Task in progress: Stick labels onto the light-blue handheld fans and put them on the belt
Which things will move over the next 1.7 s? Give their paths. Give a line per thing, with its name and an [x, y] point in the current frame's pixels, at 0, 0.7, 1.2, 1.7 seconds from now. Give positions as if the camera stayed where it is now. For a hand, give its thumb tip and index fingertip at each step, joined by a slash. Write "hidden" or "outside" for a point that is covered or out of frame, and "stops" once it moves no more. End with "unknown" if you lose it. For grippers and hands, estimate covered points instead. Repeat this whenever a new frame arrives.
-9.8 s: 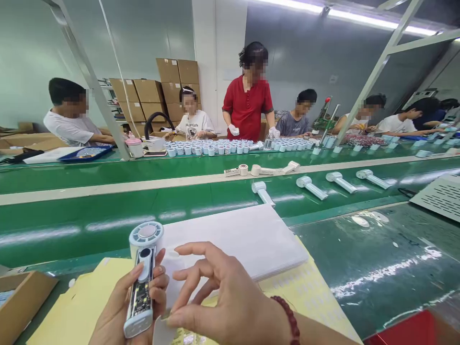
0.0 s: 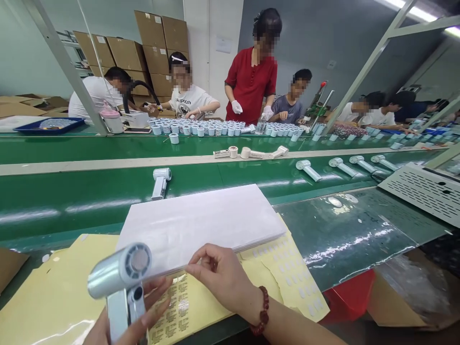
right hand: [182, 267]/[188, 271] [175, 278]/[185, 282] [139, 306]/[151, 302] [142, 296]/[147, 293]

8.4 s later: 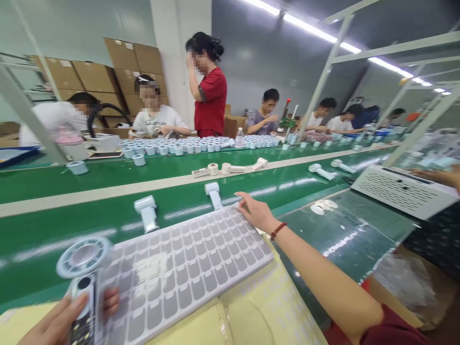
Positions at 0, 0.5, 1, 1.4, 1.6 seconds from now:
light-blue handheld fan: hidden [49, 331] [97, 340] outside outside
right hand: [233, 212]/[233, 203] [233, 206]/[233, 200] outside/[141, 292] outside/[120, 308] outside/[114, 311]

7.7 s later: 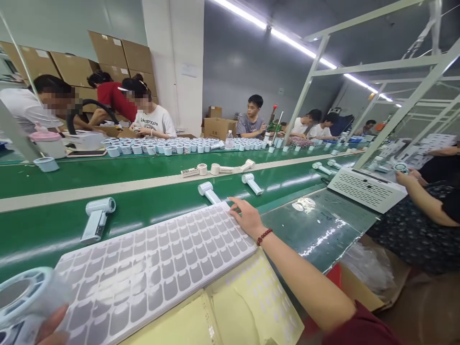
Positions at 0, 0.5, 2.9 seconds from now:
right hand: [227, 207]/[228, 201] outside/[109, 319] outside

